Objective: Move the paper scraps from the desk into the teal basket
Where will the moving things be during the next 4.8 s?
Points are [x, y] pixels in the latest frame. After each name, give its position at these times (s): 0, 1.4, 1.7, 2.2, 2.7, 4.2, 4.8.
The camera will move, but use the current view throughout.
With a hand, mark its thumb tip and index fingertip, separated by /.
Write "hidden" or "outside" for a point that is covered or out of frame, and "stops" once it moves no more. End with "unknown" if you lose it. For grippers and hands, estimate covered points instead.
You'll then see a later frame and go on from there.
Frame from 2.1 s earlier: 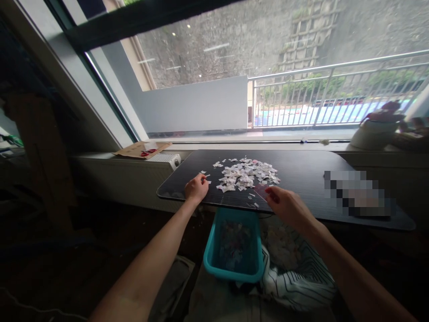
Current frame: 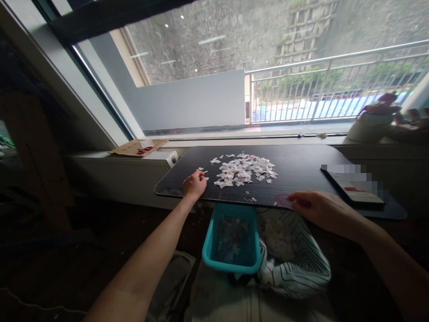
pink transparent protractor: [284, 200] [268, 193] [268, 198] [279, 201] [253, 191] [241, 189] [241, 188]
small white paper scrap: [253, 199] [255, 197] [259, 201] [273, 205] hidden hidden hidden
right hand: [293, 202]/[287, 201] [277, 190]/[271, 192] [280, 194]/[271, 197] [290, 198]/[282, 201] [259, 193]/[258, 196] [249, 189]/[247, 192] [249, 188]/[245, 191]

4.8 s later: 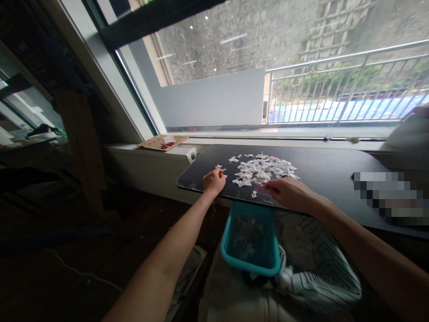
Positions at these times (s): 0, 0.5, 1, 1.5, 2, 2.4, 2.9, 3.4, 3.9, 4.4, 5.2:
pink transparent protractor: [261, 189] [277, 189] [261, 203] [279, 187] [293, 195] [305, 202] [302, 192] [299, 191] [290, 186] [258, 182] [268, 187]
small white paper scrap: [254, 194] [274, 193] [274, 192] [274, 191] hidden hidden hidden hidden hidden hidden hidden
rectangular white paper scrap: hidden hidden hidden hidden hidden hidden [259, 183] [259, 183] [259, 183] [253, 187] [265, 195]
left hand: [221, 175]/[223, 174] [221, 175]/[223, 174] [221, 175]/[223, 174] [221, 175]/[222, 173] [221, 175]/[222, 173] [223, 175]/[224, 172] [254, 176]/[249, 169] [240, 175]/[241, 172] [230, 173]/[232, 169] [224, 178]/[222, 168] [224, 179]/[223, 171]
right hand: [270, 190]/[265, 191] [288, 191]/[283, 194] [270, 205]/[268, 210] [290, 188]/[282, 190] unknown

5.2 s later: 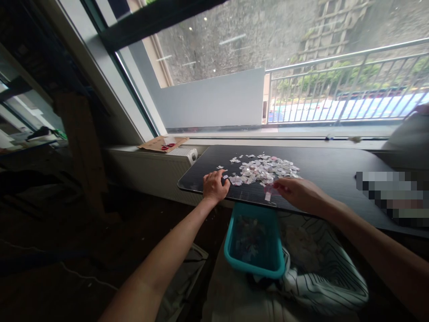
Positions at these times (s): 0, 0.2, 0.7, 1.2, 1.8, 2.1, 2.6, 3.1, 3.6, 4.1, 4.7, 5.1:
pink transparent protractor: [271, 188] [299, 192] [314, 204] [268, 178] [255, 182] [260, 179] [264, 181] [269, 184] [283, 184] [275, 179] [273, 176] [279, 178]
rectangular white paper scrap: [268, 196] [294, 199] hidden hidden hidden hidden hidden hidden hidden hidden hidden hidden
right hand: [280, 188]/[275, 189] [307, 194]/[301, 193] [326, 205]/[318, 203] [275, 180]/[270, 180] [264, 182]/[261, 183] [266, 182]/[264, 183] [268, 181]/[267, 185] [276, 184]/[275, 186] [286, 183]/[284, 185] [282, 180]/[278, 176] [280, 181]/[276, 179] [286, 179]/[283, 176]

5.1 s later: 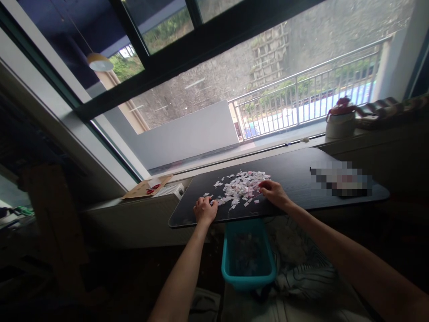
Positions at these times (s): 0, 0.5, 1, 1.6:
pink transparent protractor: [256, 190] [268, 192] [280, 196] [279, 197]
right hand: [262, 189]/[259, 187] [274, 190]/[272, 190] [287, 194]/[285, 192] [288, 195]/[285, 192]

